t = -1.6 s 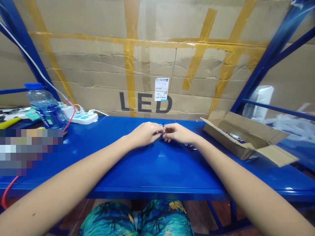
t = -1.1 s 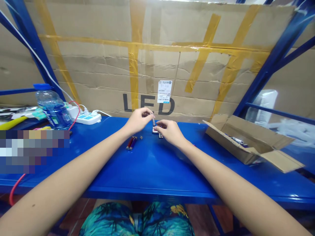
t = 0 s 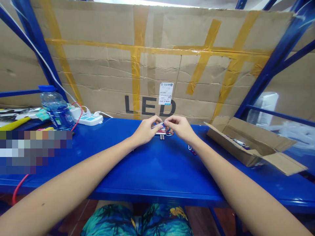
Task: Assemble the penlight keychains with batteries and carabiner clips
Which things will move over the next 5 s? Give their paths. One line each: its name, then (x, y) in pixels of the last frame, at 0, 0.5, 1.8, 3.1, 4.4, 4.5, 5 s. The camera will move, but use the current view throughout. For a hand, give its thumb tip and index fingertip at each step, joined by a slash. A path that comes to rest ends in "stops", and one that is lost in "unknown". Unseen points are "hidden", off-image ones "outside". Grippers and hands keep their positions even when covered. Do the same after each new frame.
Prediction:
right hand: (163, 122)/(165, 124) (163, 126)/(165, 129) (163, 126)/(166, 128) (164, 128)/(166, 130) (162, 126)/(167, 128) (164, 123)/(167, 127) (188, 147)/(192, 145)

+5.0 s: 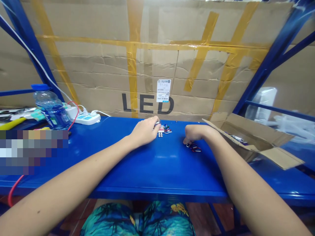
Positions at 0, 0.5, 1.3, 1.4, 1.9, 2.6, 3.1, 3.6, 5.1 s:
small metal carabiner clip: (188, 144) (167, 130) (165, 130) (165, 130) (167, 124) (168, 123) (170, 124) (168, 125) hidden
left hand: (160, 124)/(158, 126) (165, 129)/(165, 131) (160, 128)/(161, 131) (159, 127)/(161, 131) (159, 126)/(161, 123) (158, 126)/(160, 124) (156, 121)/(156, 120) (157, 120)/(157, 120) (142, 103)/(158, 115)
right hand: (186, 144)/(190, 143) (167, 131)/(169, 132) (165, 130)/(169, 130) (165, 130)/(168, 130) (169, 125)/(170, 127) (169, 124)/(169, 127) (168, 124)/(168, 125) (168, 126)/(165, 127) (165, 127)/(165, 131)

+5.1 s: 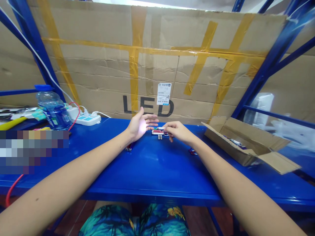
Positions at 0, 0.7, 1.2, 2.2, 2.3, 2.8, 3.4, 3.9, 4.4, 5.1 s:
left hand: (143, 105)/(158, 117) (143, 106)/(158, 117) (143, 106)/(157, 118) (144, 106)/(159, 118) (144, 106)/(158, 118) (144, 106)/(158, 118) (144, 106)/(158, 118) (144, 106)/(159, 118) (162, 129)/(162, 126) (155, 124)/(157, 123)
right hand: (164, 129)/(165, 133) (165, 129)/(158, 129) (164, 129)/(158, 129) (164, 129)/(158, 129) (163, 128)/(159, 129) (163, 127)/(160, 129) (163, 127)/(160, 129) (162, 127)/(161, 130) (162, 127)/(162, 128) (168, 124)/(165, 124)

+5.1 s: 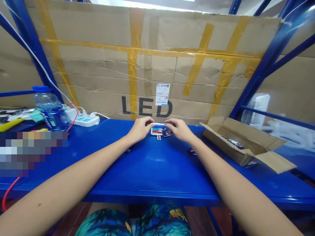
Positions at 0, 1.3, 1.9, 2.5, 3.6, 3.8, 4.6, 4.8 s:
left hand: (154, 124)/(156, 124) (153, 126)/(155, 127) (152, 127)/(155, 128) (154, 127)/(156, 128) (154, 126)/(156, 128) (153, 123)/(155, 124) (133, 137)/(134, 139) (135, 137)/(134, 139)
right hand: (167, 125)/(164, 125) (169, 125)/(159, 125) (170, 127)/(160, 126) (170, 127)/(165, 127) (171, 128)/(165, 128) (173, 127)/(165, 125) (134, 152)/(129, 145) (131, 151)/(131, 147)

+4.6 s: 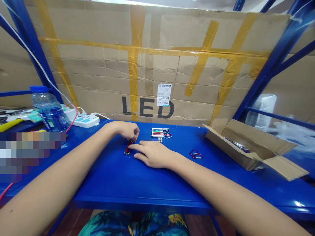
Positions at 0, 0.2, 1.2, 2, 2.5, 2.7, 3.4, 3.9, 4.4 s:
purple penlight: (131, 147) (133, 146) (147, 148) (169, 127) (169, 129) (168, 131) (167, 133) (169, 137) (169, 139)
left hand: (133, 139)/(134, 141) (135, 140)/(135, 141) (131, 143)/(139, 144) (150, 147)/(153, 151) (157, 139)/(158, 142) (158, 139)/(158, 142) (156, 142)/(161, 146) (159, 144)/(158, 145) (158, 144)/(155, 146)
right hand: (134, 156)/(129, 148) (131, 155)/(131, 150) (146, 155)/(148, 155) (171, 130)/(167, 127) (170, 134)/(172, 134) (170, 135)/(171, 134) (170, 137)/(170, 136) (172, 145)/(171, 140) (172, 145)/(170, 141)

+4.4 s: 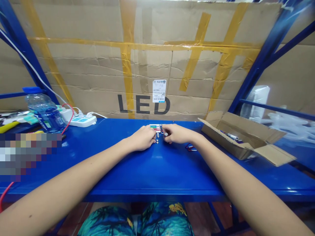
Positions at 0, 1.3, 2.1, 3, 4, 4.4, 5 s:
left hand: (154, 139)/(152, 141) (161, 133)/(165, 134) (156, 138)/(157, 140) (159, 133)/(158, 133) (157, 140)/(157, 142) (156, 143)/(155, 144) (160, 134)/(162, 136)
right hand: (168, 139)/(166, 135) (165, 140)/(160, 136) (166, 141)/(165, 138) (165, 140)/(161, 141) (165, 140)/(164, 141) (165, 140)/(163, 141) (161, 141)/(161, 141)

